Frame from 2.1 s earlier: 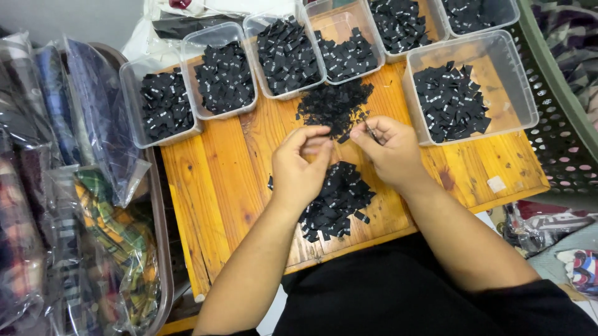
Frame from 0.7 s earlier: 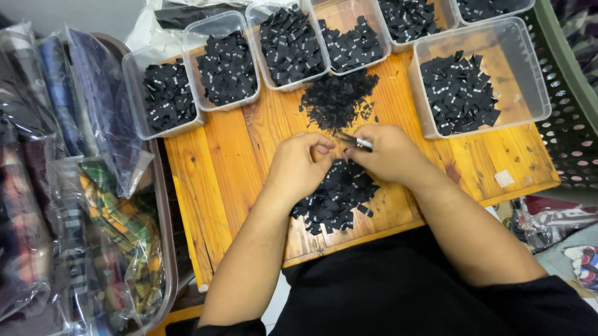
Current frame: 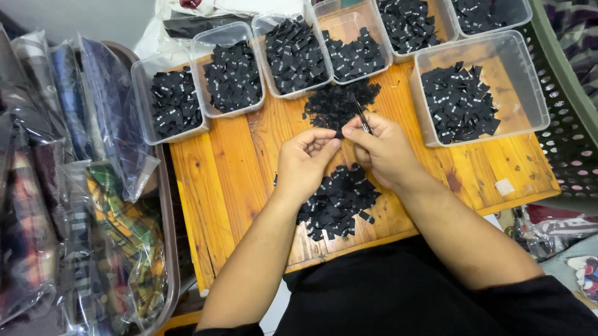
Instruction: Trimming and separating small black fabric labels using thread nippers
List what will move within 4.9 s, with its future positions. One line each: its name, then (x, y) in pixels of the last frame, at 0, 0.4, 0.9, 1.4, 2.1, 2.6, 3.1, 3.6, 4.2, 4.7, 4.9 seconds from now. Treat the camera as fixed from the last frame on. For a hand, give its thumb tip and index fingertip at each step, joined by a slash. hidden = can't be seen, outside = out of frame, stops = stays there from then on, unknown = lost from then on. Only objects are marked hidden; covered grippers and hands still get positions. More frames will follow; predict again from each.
left hand: (340, 141)/(337, 132) (327, 133)/(326, 125) (326, 132)/(326, 125) (329, 135)/(329, 130) (329, 135)/(330, 130) (327, 132)/(329, 127) (325, 133)/(323, 127) (324, 137)/(321, 128) (322, 132)/(322, 118) (323, 132)/(322, 123) (327, 134)/(326, 125)
right hand: (345, 131)/(345, 129) (348, 127)/(345, 117) (348, 140)/(346, 129) (344, 142)/(342, 133) (341, 143)/(341, 134) (342, 138)/(341, 135) (352, 128)/(351, 121) (351, 134)/(349, 125) (349, 137)/(347, 129) (342, 142)/(340, 134) (343, 141)/(341, 132)

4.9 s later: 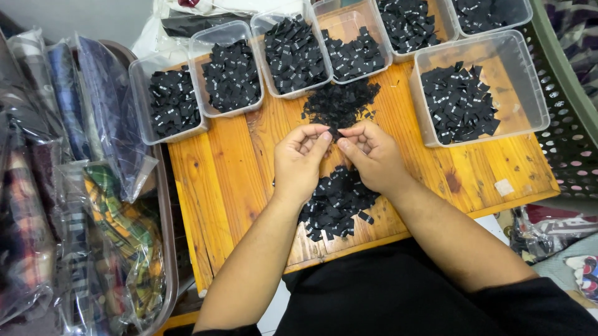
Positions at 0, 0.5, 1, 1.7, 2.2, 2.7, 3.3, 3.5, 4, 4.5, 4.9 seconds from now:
metal thread nippers: hidden hidden hidden hidden hidden (367, 126) (378, 131) (436, 117) (456, 116) (366, 149) (370, 147)
small black fabric label: (335, 134) (336, 134) (336, 135) (335, 134) (340, 138) (348, 151) (348, 142) (406, 102) hidden hidden hidden
left hand: (327, 134)/(326, 125) (328, 134)/(327, 127) (329, 133)/(327, 127) (328, 133)/(327, 127) (334, 139)/(335, 131) (348, 150)/(351, 148) (332, 139)/(336, 128) (334, 162)/(343, 155) (323, 179)/(342, 163) (326, 177)/(340, 160) (329, 167)/(340, 150)
right hand: (343, 141)/(341, 132) (343, 139)/(341, 133) (343, 140)/(342, 133) (345, 137)/(345, 134) (359, 124)/(350, 121) (349, 141)/(347, 144) (354, 134)/(355, 133) (398, 110)/(408, 108) (445, 104)/(452, 77) (354, 149)/(359, 126) (354, 148)/(354, 133)

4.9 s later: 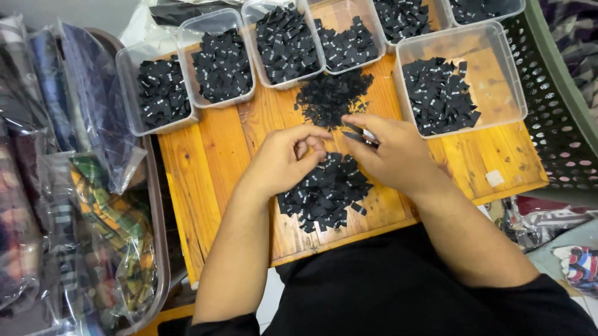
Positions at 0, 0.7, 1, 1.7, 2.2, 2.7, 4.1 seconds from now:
metal thread nippers: (362, 136) (355, 117) (356, 118) (362, 112) (360, 112) (357, 122) hidden
left hand: (321, 157)/(332, 139) (324, 122)/(320, 109) (316, 113)/(314, 112) (321, 114)/(324, 111) (327, 116)/(328, 115) (330, 124)/(331, 113) (327, 119)/(325, 112)
right hand: (346, 137)/(346, 122) (338, 121)/(338, 117) (338, 118)/(338, 114) (344, 111)/(340, 107) (338, 110)/(338, 110) (338, 121)/(337, 117) (336, 129)/(332, 119)

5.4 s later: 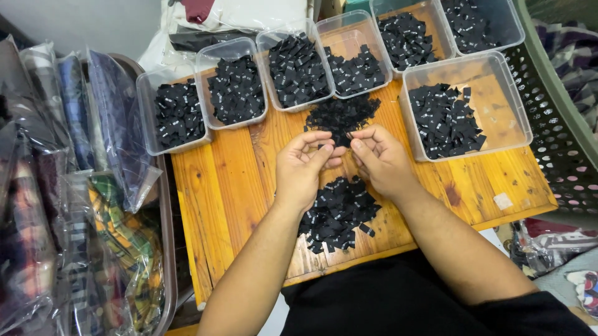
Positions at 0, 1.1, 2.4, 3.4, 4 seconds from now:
left hand: (331, 146)/(331, 131) (330, 145)/(320, 134) (331, 145)/(323, 135) (341, 153)/(337, 137) (324, 189)/(329, 185)
right hand: (357, 142)/(352, 135) (343, 151)/(340, 141) (344, 151)/(341, 145) (352, 147)/(353, 141) (445, 133)/(445, 105)

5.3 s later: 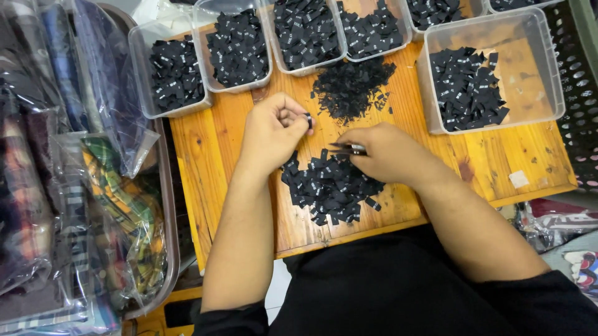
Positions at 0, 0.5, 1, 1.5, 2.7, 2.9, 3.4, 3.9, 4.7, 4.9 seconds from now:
metal thread nippers: (349, 148) (364, 131) (367, 105) (376, 116) (360, 153) (361, 154) stops
small black fabric label: (308, 120) (330, 116) (341, 115) (352, 134) hidden hidden hidden hidden hidden hidden
left hand: (305, 122)/(309, 116) (325, 122)/(328, 112) (338, 119)/(341, 109) (336, 159)/(326, 156) (334, 157)/(331, 152) (336, 155)/(330, 151) (338, 156)/(330, 145) (336, 153)/(330, 141) (330, 148)/(327, 138) (331, 130)/(328, 128)
right hand: (350, 155)/(339, 147) (359, 137)/(349, 125) (347, 109)/(346, 103) (361, 127)/(360, 122) (352, 164)/(346, 161) (353, 165)/(348, 164) (353, 170)/(347, 167) stops

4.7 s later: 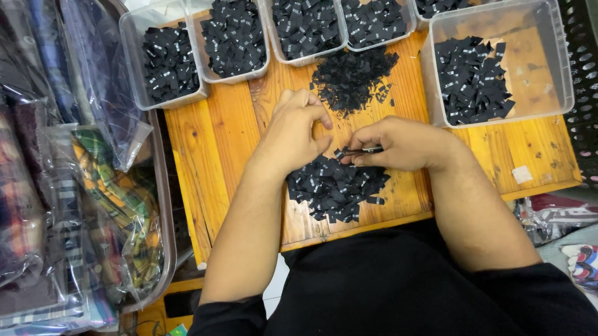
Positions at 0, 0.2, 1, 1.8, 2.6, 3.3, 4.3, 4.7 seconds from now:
metal thread nippers: (363, 151) (363, 152) (368, 115) (379, 92) (374, 88) (371, 95) hidden hidden
small black fabric label: hidden hidden (343, 125) (348, 98) (347, 99) stops
left hand: (329, 141)/(326, 131) (331, 123)/(327, 120) (310, 127)/(315, 127) (339, 107)/(332, 112) (341, 101)/(334, 83) (343, 103)/(342, 95) (334, 100)/(336, 96) (336, 102)/(338, 99)
right hand: (354, 166)/(348, 163) (354, 166)/(348, 163) (349, 114)/(345, 114) (362, 89)/(362, 85) (358, 95)/(353, 88) (350, 95)/(347, 90) (352, 110)/(349, 98) (352, 111)/(350, 101)

